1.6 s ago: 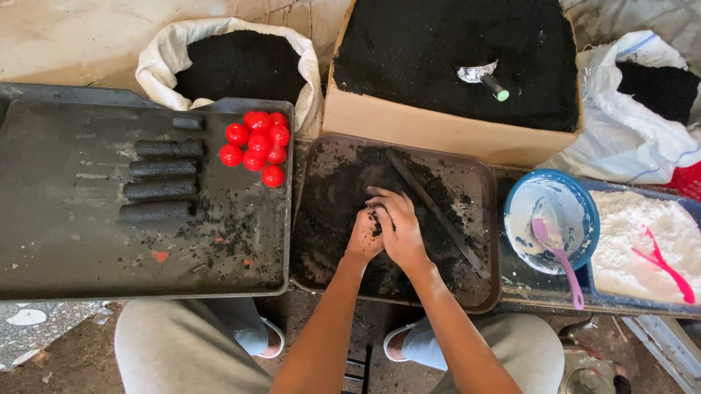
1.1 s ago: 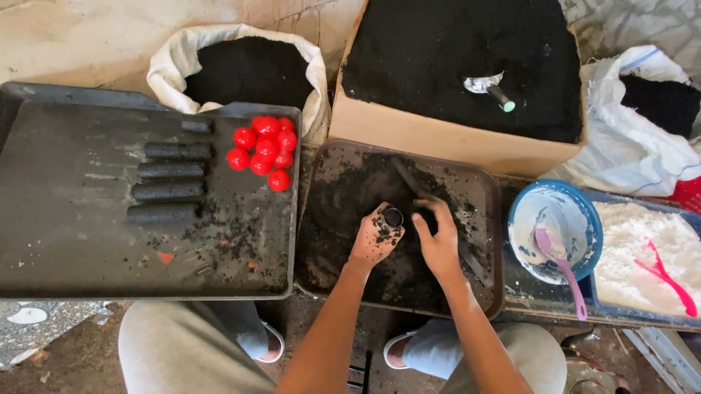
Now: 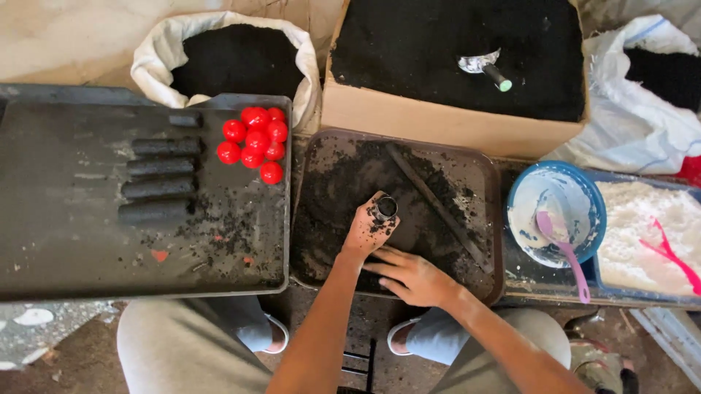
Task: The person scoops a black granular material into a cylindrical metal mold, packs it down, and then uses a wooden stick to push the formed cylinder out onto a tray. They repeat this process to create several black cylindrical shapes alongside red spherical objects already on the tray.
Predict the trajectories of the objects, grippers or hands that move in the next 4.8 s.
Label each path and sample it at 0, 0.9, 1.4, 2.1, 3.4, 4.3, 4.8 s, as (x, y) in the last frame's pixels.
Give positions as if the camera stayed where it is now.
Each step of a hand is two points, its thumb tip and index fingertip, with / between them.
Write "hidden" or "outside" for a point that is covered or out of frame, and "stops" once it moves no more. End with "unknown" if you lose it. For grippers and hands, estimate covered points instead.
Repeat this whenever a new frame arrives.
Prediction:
left hand: (394, 213)/(393, 210) (391, 215)/(393, 206) (395, 211)/(391, 213) (394, 204)/(393, 204) (362, 208)/(378, 199) (330, 216)/(340, 204) (369, 207)/(375, 190)
right hand: (381, 279)/(366, 268) (448, 283)/(415, 281) (392, 209)/(394, 196) (379, 197)/(378, 197) (299, 201)/(310, 164) (306, 226)/(307, 226) (365, 197)/(362, 190)

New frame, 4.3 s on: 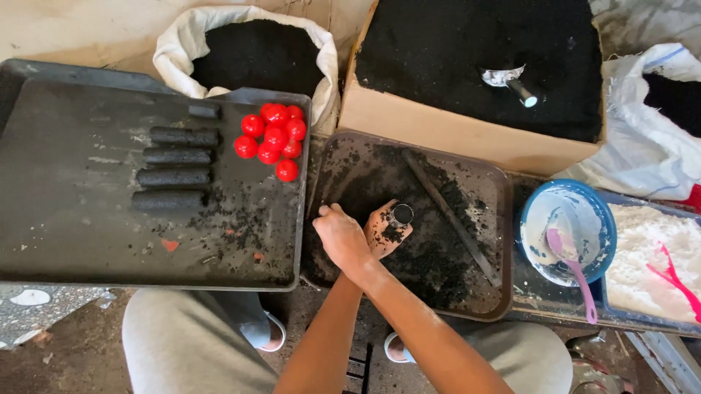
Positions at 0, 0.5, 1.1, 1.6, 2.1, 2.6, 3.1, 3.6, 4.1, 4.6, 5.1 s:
left hand: (343, 220)/(353, 209) (387, 215)/(394, 199) (403, 224)/(404, 205) (416, 224)/(412, 217) (408, 225)/(397, 202) (408, 225)/(400, 204) (411, 219)/(412, 220) (413, 227)/(407, 228) (411, 221)/(417, 217) (410, 231)/(404, 222) (408, 231)/(403, 225)
right hand: (321, 230)/(323, 229) (391, 207)/(388, 200) (401, 237)/(396, 213) (398, 215)/(401, 205) (464, 201)/(454, 191) (463, 226)/(456, 219) (423, 215)/(429, 198) (410, 233)/(407, 217) (407, 231)/(404, 223) (464, 232)/(442, 232) (457, 268)/(427, 266)

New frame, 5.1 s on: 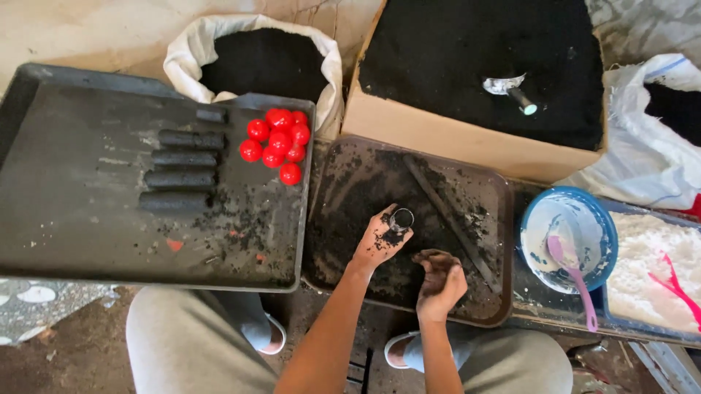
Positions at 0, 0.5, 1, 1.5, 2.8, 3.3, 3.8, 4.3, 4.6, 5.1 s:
cylindrical metal mold: (402, 220) (400, 220) (400, 220) (400, 223) (352, 188) (346, 170) (350, 176) (356, 181) stops
left hand: (411, 227)/(406, 222) (409, 223)/(402, 220) (406, 225)/(400, 220) (409, 234)/(397, 205) (373, 199)/(367, 202) (356, 171)/(362, 171) (365, 174)/(360, 189) (364, 181)/(361, 182) (359, 180)/(360, 183) (367, 186)/(359, 172)
right hand: (459, 263)/(429, 261) (456, 195)/(429, 200) (461, 222)/(430, 230) (491, 267)/(458, 271) (366, 211)/(355, 203) (327, 254)/(334, 210) (358, 243)/(355, 234) (418, 215)/(413, 199) (419, 199)/(419, 183) (373, 264)/(377, 215)

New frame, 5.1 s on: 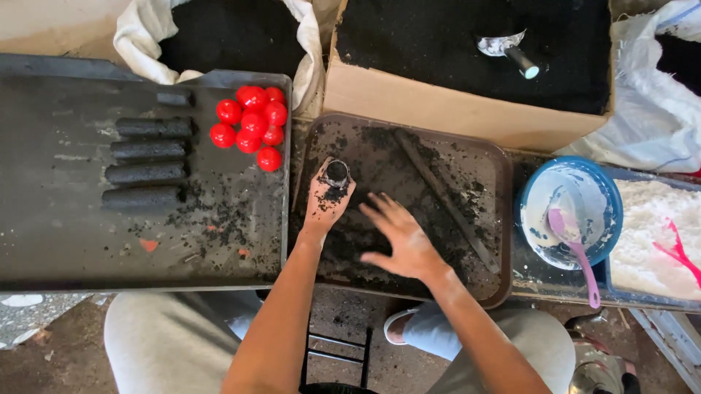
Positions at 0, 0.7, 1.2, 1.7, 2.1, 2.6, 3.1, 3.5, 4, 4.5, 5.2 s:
cylindrical metal mold: (336, 173) (368, 180) (395, 185) (390, 189) (392, 192) (393, 196) (393, 191) (393, 188) (394, 190) (395, 192) (400, 186)
left hand: (348, 172)/(340, 156) (378, 189)/(375, 180) (406, 194)/(403, 183) (411, 189)/(411, 181) (407, 190)/(412, 185) (391, 186)/(403, 183) (376, 184)/(391, 183) (382, 179)/(397, 175) (376, 183)/(380, 184) (387, 196)/(392, 196) (395, 199)/(400, 182)
right hand: (358, 260)/(360, 206) (370, 241)/(390, 254) (464, 135)/(452, 173) (405, 162)/(388, 167) (382, 168)/(375, 170) (369, 131)/(370, 148) (349, 156)/(364, 176) (350, 130)/(344, 158) (350, 157)/(362, 170) (385, 137)/(360, 162) (392, 142)/(386, 141)

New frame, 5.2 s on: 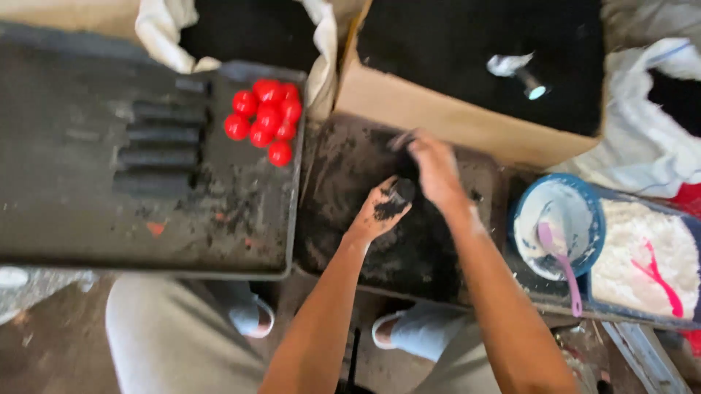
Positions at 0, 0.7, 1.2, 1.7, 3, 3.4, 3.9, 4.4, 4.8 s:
left hand: (397, 203)/(403, 187) (391, 198)/(400, 193) (377, 195)/(394, 192) (409, 205)/(407, 195) (406, 209)/(407, 202) (416, 205)/(416, 191) (396, 202)/(405, 185) (393, 207)/(402, 192) (401, 213)/(404, 196)
right hand: (406, 147)/(399, 146) (386, 163)/(393, 169) (344, 172)/(359, 173) (423, 219)/(446, 212) (416, 234)/(423, 236) (402, 205)/(400, 185) (403, 206)/(402, 202) (401, 181)/(391, 181) (388, 195)/(386, 180)

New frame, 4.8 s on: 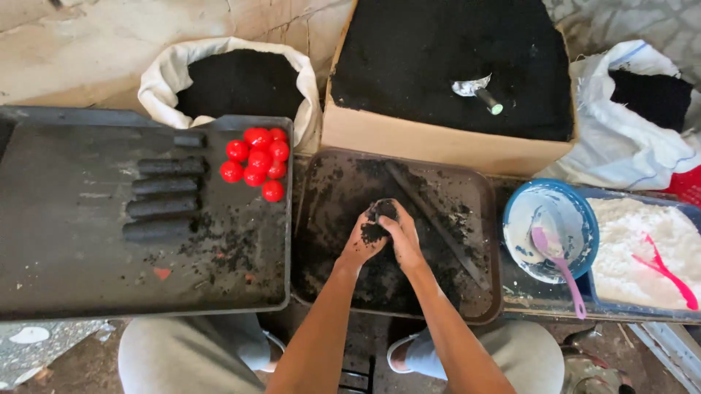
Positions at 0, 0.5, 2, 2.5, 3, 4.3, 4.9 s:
cylindrical metal mold: (383, 211) (384, 212) (383, 215) (386, 214) (382, 215) (373, 188) (365, 203)
left hand: (393, 232)/(393, 215) (396, 231)/(394, 210) (392, 227)/(397, 209) (397, 225)/(396, 217) (400, 229)/(401, 217) (377, 188)/(377, 182) (376, 212)/(363, 219)
right hand: (370, 217)/(369, 203) (379, 211)/(373, 207) (381, 218)/(385, 204) (381, 211)/(375, 210) (378, 209)/(378, 199) (314, 285)/(304, 269) (357, 297)/(343, 289)

